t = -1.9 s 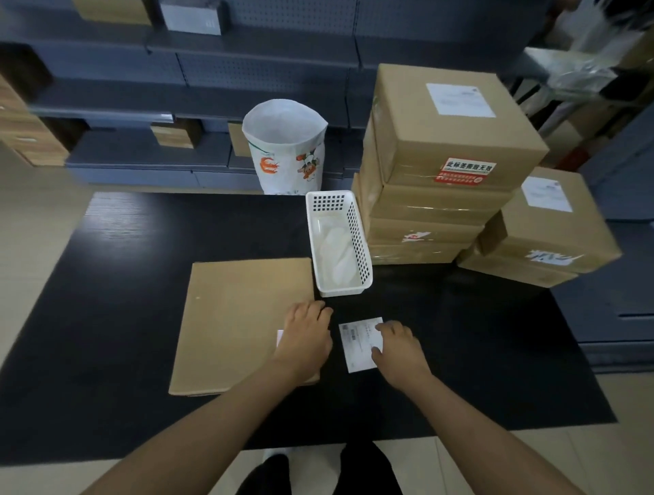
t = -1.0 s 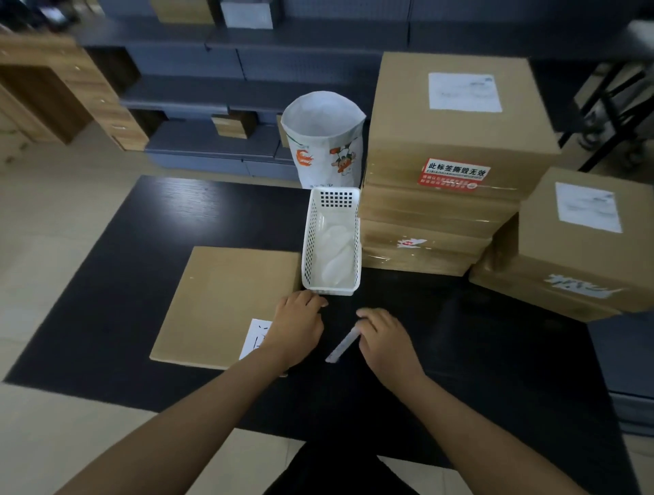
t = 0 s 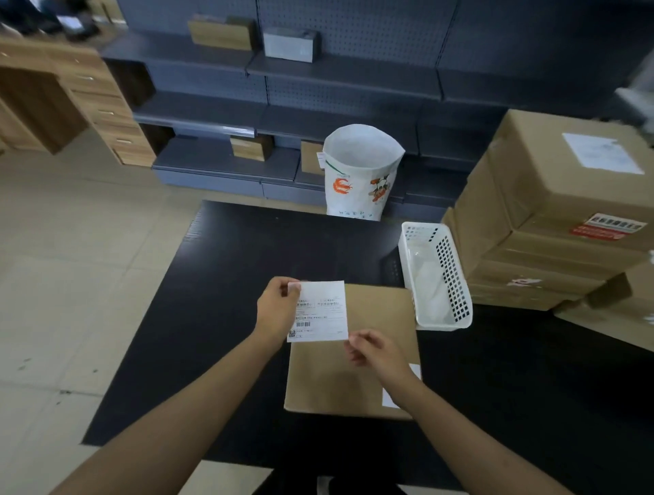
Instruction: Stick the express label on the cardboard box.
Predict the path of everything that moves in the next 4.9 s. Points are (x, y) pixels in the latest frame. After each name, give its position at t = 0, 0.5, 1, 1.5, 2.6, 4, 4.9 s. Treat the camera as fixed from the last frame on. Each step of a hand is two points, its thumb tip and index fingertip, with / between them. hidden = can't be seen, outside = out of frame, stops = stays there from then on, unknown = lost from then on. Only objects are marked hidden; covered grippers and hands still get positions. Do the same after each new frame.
white printed express label: (318, 311) (316, 318) (340, 331) (343, 334) (355, 263) (389, 273) (350, 325)
translucent label backing paper: hidden hidden hidden hidden (417, 299) (431, 266) (431, 266)
left hand: (293, 282)/(298, 284) (290, 290)/(295, 291) (338, 322)/(344, 313) (357, 324)/(357, 326) (335, 251)/(343, 257) (381, 264)/(386, 271) (328, 307)/(324, 320)
right hand: (352, 338)/(347, 342) (345, 351)/(341, 352) (354, 336)/(349, 341) (358, 329)/(354, 332) (444, 280)/(435, 286) (387, 245)/(391, 282) (363, 313)/(356, 320)

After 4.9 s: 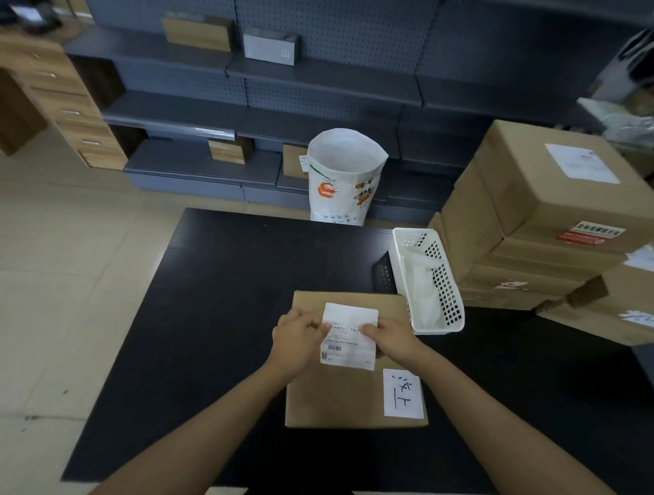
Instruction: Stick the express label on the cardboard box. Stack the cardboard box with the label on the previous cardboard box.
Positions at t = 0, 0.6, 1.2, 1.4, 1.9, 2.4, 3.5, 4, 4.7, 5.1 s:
cardboard box with handwritten note: (354, 358) (354, 358) (354, 358) (354, 358) (354, 358) (354, 358) (354, 358) (349, 360) (393, 411) (523, 446)
white printed express label: (349, 336) (353, 335) (348, 337) (351, 334) (352, 336) (353, 336) (360, 345) stops
left hand: (328, 319)/(323, 332) (337, 321)/(330, 328) (348, 349)/(350, 328) (355, 340)/(353, 313) (342, 332)/(329, 305) (358, 342)/(349, 313) (342, 336)/(330, 305) (309, 376)/(289, 367) (340, 434)/(323, 417) (499, 479)/(457, 450)
right hand: (362, 323)/(354, 330) (368, 321)/(369, 326) (362, 336)/(363, 315) (356, 340)/(356, 313) (354, 338)/(376, 310) (361, 345)/(361, 317) (368, 339)/(380, 309) (401, 379)/(409, 377) (466, 448)/(468, 440) (622, 493)/(604, 480)

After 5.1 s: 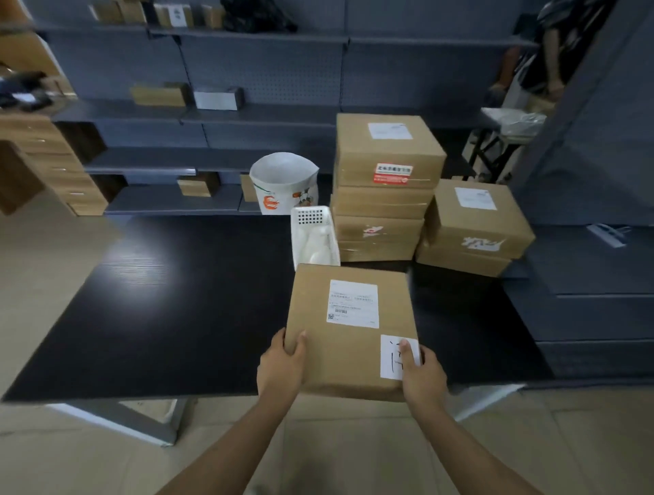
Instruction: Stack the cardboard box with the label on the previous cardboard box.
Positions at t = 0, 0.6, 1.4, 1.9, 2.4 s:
cardboard box with handwritten note: (353, 329) (477, 310) (504, 178) (489, 186) (492, 184)
left hand: (302, 329)/(289, 327) (431, 307)/(414, 304) (483, 181)/(458, 171) (466, 185)/(446, 178) (467, 189)/(441, 190)
right hand: (407, 339)/(413, 345) (545, 326)/(546, 334) (562, 177)/(553, 185) (534, 188)/(533, 196) (553, 189)/(550, 203)

